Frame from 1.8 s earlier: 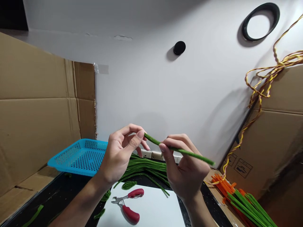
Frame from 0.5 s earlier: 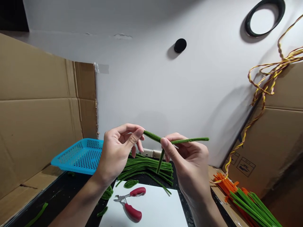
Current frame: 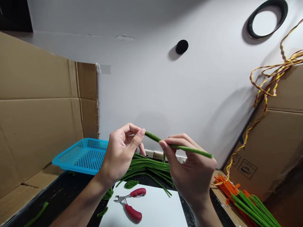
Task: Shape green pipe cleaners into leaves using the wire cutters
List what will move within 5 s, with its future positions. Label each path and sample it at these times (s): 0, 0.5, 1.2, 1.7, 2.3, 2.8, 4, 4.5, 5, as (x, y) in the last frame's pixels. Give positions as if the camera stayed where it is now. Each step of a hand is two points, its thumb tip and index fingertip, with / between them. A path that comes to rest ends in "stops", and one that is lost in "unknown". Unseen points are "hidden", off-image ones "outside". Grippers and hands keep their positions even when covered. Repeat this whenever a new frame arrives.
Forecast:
green pipe cleaner: (161, 142) (159, 145) (179, 133) (159, 137) (156, 139) (151, 137) (156, 141) (159, 144) (159, 140)
left hand: (147, 130)/(143, 139) (146, 129)/(142, 138) (172, 153)/(165, 150) (155, 137)/(149, 137) (157, 142)/(156, 146) (154, 136)/(148, 140) (156, 143)/(160, 147) (160, 143)/(159, 146) (165, 148)/(159, 149)
right hand: (164, 142)/(162, 147) (157, 145)/(159, 153) (179, 131)/(177, 135) (154, 141)/(155, 150) (150, 151)/(154, 158) (161, 144)/(165, 139) (161, 143)/(156, 145) (159, 144)/(160, 146) (161, 139)/(164, 136)

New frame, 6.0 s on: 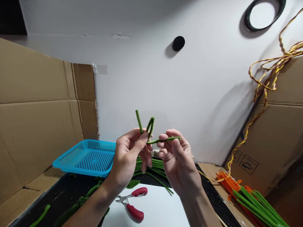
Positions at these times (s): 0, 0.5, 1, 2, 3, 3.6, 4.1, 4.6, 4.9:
green pipe cleaner: (149, 133) (156, 138) (155, 138) (158, 141) (159, 142) (158, 140) (157, 144) stops
left hand: (150, 132)/(151, 139) (155, 135)/(156, 147) (153, 135)/(152, 149) (160, 142)/(160, 150) (162, 145)/(161, 153) (156, 138)/(157, 126) (153, 137)/(155, 133) (158, 140)/(155, 144) (156, 138)/(155, 142)
right hand: (171, 137)/(164, 134) (161, 136)/(160, 137) (157, 140)/(157, 137) (163, 135)/(163, 136) (167, 134)/(166, 139) (163, 137)/(160, 135) (164, 136)/(162, 140) (157, 142)/(160, 142) (154, 143)/(159, 142)

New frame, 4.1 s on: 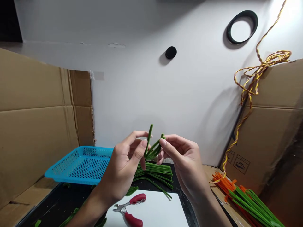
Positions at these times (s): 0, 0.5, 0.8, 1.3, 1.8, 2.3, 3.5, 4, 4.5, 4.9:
green pipe cleaner: (153, 148) (154, 150) (153, 150) (156, 149) (155, 153) (155, 159) (145, 145) (143, 143) (139, 141) (140, 142)
left hand: (149, 142)/(151, 138) (154, 144)/(151, 148) (152, 143)/(152, 146) (160, 150)/(159, 147) (157, 150)/(159, 151) (160, 159)/(153, 160) (157, 145)/(150, 148) (153, 142)/(154, 146) (150, 141)/(150, 144) (149, 141)/(148, 140)
right hand: (159, 141)/(158, 144) (153, 146)/(157, 146) (150, 148)/(155, 146) (155, 146)/(160, 145) (154, 146)/(158, 147) (152, 151)/(154, 151) (154, 146)/(157, 151) (151, 146)/(152, 155) (154, 152)/(147, 153) (154, 149)/(149, 150)

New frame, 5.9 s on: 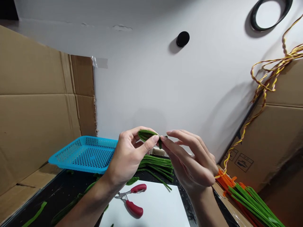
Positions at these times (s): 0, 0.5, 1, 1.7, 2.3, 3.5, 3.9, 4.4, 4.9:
green pipe cleaner: (149, 136) (150, 136) (149, 140) (148, 138) (141, 142) (144, 142) (142, 140) (144, 140) (143, 143)
left hand: (161, 136)/(160, 140) (161, 137)/(155, 130) (160, 139)/(147, 135) (160, 140)/(155, 135) (157, 143)/(150, 151) (155, 146)/(149, 154) (158, 146)/(149, 152) (160, 148)/(152, 155) (160, 146)/(154, 154)
right hand: (169, 141)/(163, 141) (167, 144)/(159, 140) (167, 142)/(160, 145) (162, 139)/(161, 144) (166, 145)/(150, 143) (156, 149)/(156, 152) (159, 146)/(154, 143) (160, 150)/(155, 157) (162, 147)/(157, 146)

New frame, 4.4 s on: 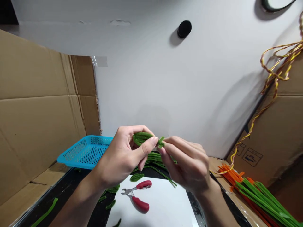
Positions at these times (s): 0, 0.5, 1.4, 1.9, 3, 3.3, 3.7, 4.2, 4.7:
green pipe cleaner: (145, 139) (145, 141) (157, 145) (152, 136) (162, 141) (159, 139) (155, 135) (153, 135) (150, 141)
left hand: (163, 145)/(154, 153) (162, 144)/(157, 152) (164, 144)/(165, 151) (163, 132)/(161, 142) (155, 140)/(162, 147) (156, 149)/(164, 155) (162, 137)/(160, 140) (158, 133)/(156, 145) (163, 134)/(155, 152)
right hand: (162, 148)/(158, 155) (165, 145)/(160, 144) (166, 140)/(170, 155) (172, 140)/(167, 138) (162, 144)/(162, 148) (166, 151)/(167, 156) (170, 137)/(169, 140) (166, 136)/(163, 144) (161, 137)/(162, 151)

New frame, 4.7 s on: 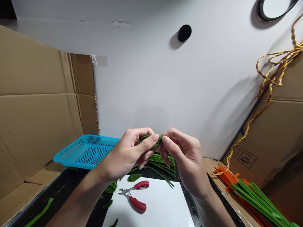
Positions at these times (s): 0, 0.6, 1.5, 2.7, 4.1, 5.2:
green pipe cleaner: (150, 141) (155, 145) (158, 135) (156, 138) (162, 142) (160, 144)
left hand: (163, 134)/(154, 151) (162, 137)/(151, 153) (156, 138)/(163, 135) (159, 142)/(165, 133) (160, 144)/(165, 147) (167, 145)/(173, 137)
right hand: (162, 137)/(162, 150) (161, 143)/(158, 154) (165, 131)/(161, 145) (167, 135)/(170, 157) (168, 139)/(182, 160) (170, 138)/(179, 158)

